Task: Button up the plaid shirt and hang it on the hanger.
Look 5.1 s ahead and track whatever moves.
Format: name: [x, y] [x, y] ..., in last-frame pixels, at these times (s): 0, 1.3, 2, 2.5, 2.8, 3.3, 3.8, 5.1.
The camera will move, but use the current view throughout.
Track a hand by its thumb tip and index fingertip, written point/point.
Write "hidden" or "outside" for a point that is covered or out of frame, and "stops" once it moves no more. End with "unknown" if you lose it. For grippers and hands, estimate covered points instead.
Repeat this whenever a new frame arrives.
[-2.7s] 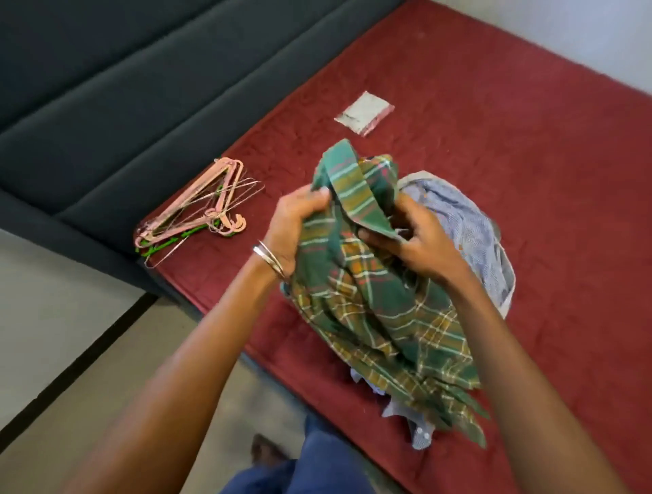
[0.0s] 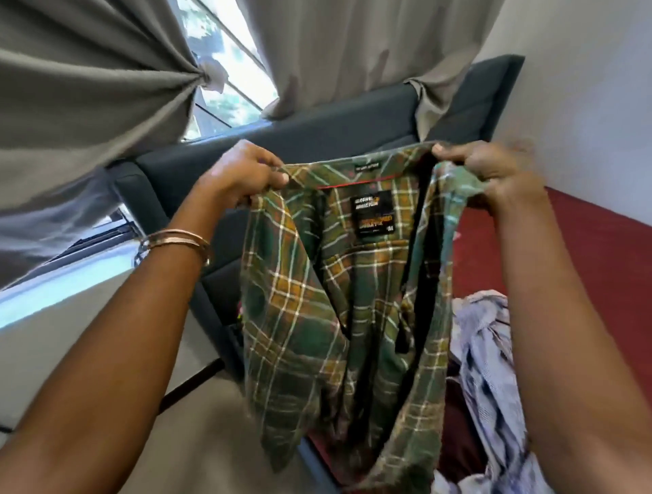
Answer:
green plaid shirt: [351, 300] [343, 324] [356, 325] [354, 330] [355, 333] stops
left hand: [290, 182]/[294, 179] [268, 375]/[252, 381] [310, 435]/[310, 424] [354, 409]/[348, 409] [354, 418]/[360, 418] [359, 405]/[354, 403] [363, 401]/[364, 404] [356, 394]/[353, 405]
right hand: [425, 153]/[424, 158] [402, 393]/[401, 396] [396, 390]/[397, 386] [367, 405]/[375, 402] [379, 412]/[381, 404] [370, 401]/[378, 398] [377, 411]/[374, 404] [365, 402]/[366, 402]

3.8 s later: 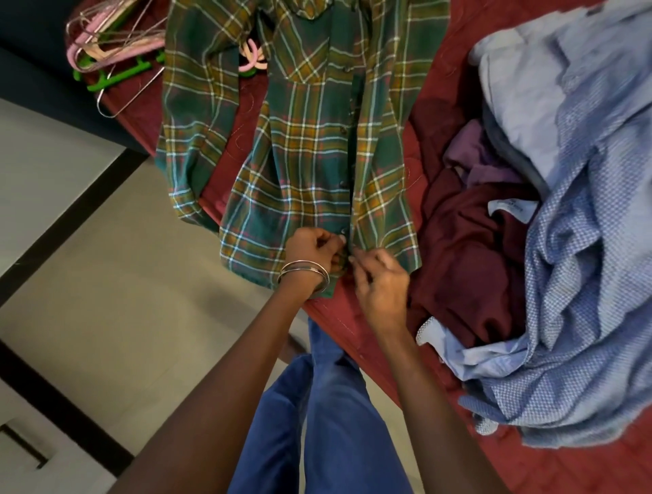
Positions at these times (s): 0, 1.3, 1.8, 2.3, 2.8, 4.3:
green plaid shirt: [326, 122] [328, 120] [327, 114] [325, 111] stops
left hand: [338, 239]/[339, 249] [327, 229]/[323, 240] [315, 183]/[330, 179] [347, 180]/[342, 185] [345, 176]/[344, 179] [328, 164]/[325, 186]
right hand: [359, 259]/[356, 248] [342, 242]/[342, 247] [337, 197]/[355, 180] [363, 192]/[362, 196] [357, 180]/[350, 180] [342, 177]/[342, 172]

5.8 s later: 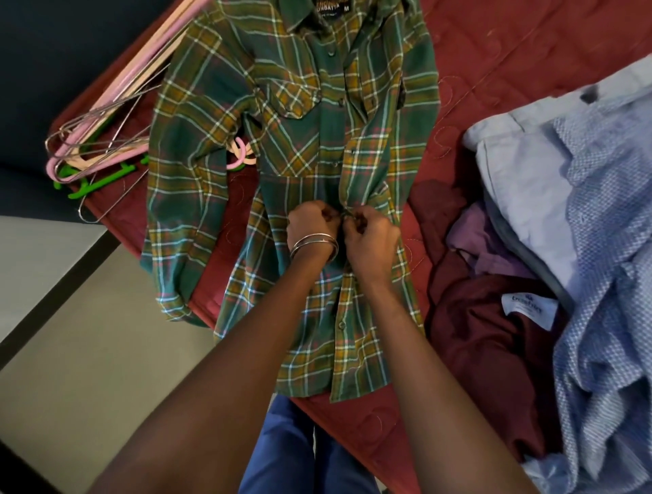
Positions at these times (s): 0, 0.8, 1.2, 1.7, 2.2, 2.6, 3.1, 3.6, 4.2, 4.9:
green plaid shirt: [321, 183] [320, 183] [322, 178] [325, 189] [320, 205] [320, 215] [326, 212] [311, 223] [310, 248] [301, 207]
left hand: [335, 212]/[332, 212] [334, 215]/[333, 217] [337, 210]/[335, 214] [300, 231]/[293, 221] [265, 384]/[274, 344] [249, 366]/[256, 336] [215, 330]/[213, 319] [210, 338]/[221, 306] [253, 357]/[251, 353] [282, 221]/[279, 219]
right hand: [351, 217]/[353, 212] [351, 217]/[345, 218] [343, 223]/[343, 223] [386, 238]/[376, 231] [384, 385]/[388, 336] [427, 325]/[433, 319] [426, 329]/[423, 315] [400, 367]/[400, 313] [332, 334]/[346, 324] [302, 229]/[305, 234]

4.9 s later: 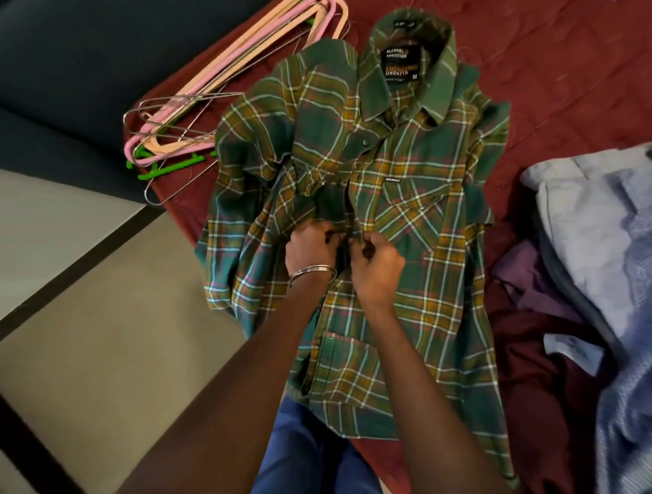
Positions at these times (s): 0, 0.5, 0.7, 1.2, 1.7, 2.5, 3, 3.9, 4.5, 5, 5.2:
green plaid shirt: [357, 219] [360, 221] [357, 223] [357, 219] [355, 235] [363, 245] [364, 242] [361, 241] stops
left hand: [336, 230]/[331, 226] [342, 228]/[341, 233] [343, 229]/[341, 232] [350, 227]/[344, 230] [352, 254]/[350, 237] [374, 212]/[368, 208] [369, 194]/[363, 198] [364, 183]/[366, 184] [370, 184]/[368, 182] [347, 173]/[349, 163] [295, 150]/[252, 177]
right hand: [356, 240]/[357, 245] [355, 242]/[351, 239] [351, 241]/[347, 245] [352, 236]/[351, 239] [368, 266]/[359, 266] [397, 220]/[398, 212] [381, 198]/[380, 193] [378, 191]/[373, 189] [369, 199]/[371, 197] [384, 203]/[385, 197] [464, 178]/[464, 177]

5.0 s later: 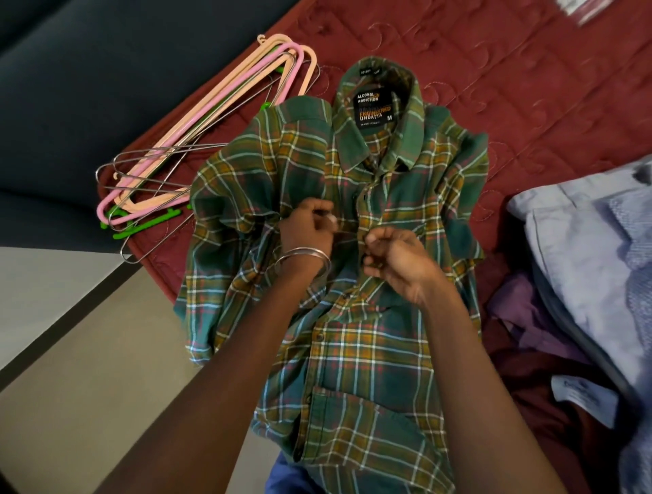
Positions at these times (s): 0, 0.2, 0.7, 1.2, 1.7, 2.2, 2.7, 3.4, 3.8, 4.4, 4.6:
green plaid shirt: [346, 280] [347, 278] [347, 286] [348, 328] [342, 329] [343, 311] [342, 310] [350, 350] stops
silver wire hanger: hidden hidden hidden [196, 169] [196, 169] [201, 154] [138, 23] [329, 193] [458, 242] [415, 232] [378, 193]
left hand: [326, 217]/[328, 207] [270, 200]/[231, 227] [248, 173]/[238, 176] [222, 320]/[175, 334] [276, 260]/[260, 262] [222, 170]/[218, 174] [119, 64]/[130, 54] [323, 161]/[336, 156] [408, 260]/[400, 259] [316, 235]/[320, 239] [271, 157]/[272, 162]
right hand: [367, 245]/[367, 241] [446, 215]/[447, 214] [464, 215]/[456, 216] [485, 326]/[495, 306] [377, 305]/[390, 307] [352, 157]/[345, 161] [354, 137]/[346, 139] [372, 200]/[376, 149] [446, 224]/[463, 176] [437, 199]/[450, 207] [418, 157]/[411, 155]

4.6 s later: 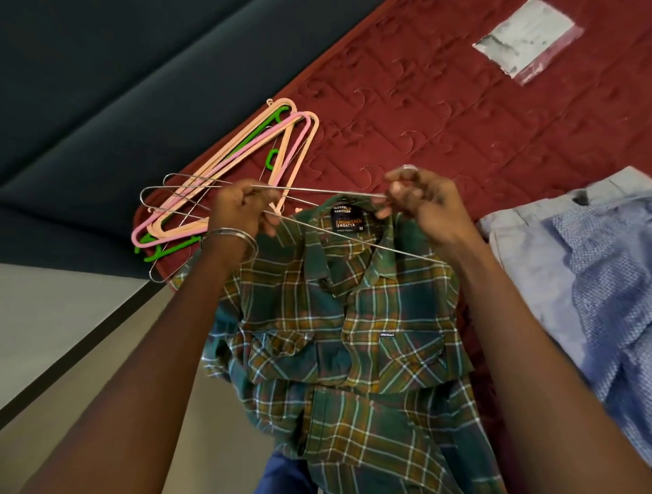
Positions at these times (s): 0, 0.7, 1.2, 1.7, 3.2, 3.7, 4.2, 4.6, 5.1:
green plaid shirt: [341, 346] [337, 318] [339, 318] [346, 305] [337, 286] stops
silver wire hanger: [362, 216] [326, 181] [344, 225] [344, 212] [355, 168] stops
left hand: [279, 191]/[279, 194] [281, 201]/[280, 207] [257, 193]/[259, 179] [301, 160]/[299, 160] [325, 222]/[324, 215] [326, 237]/[322, 228] [325, 219]/[320, 210] [343, 218]/[337, 225] [344, 208]/[337, 221]
right hand: [390, 188]/[385, 187] [360, 159]/[358, 159] [382, 206]/[384, 209] [361, 172]/[354, 187] [337, 226]/[351, 229] [350, 232]/[354, 228] [346, 232]/[348, 234] [349, 229]/[351, 226] [348, 219]/[345, 221]

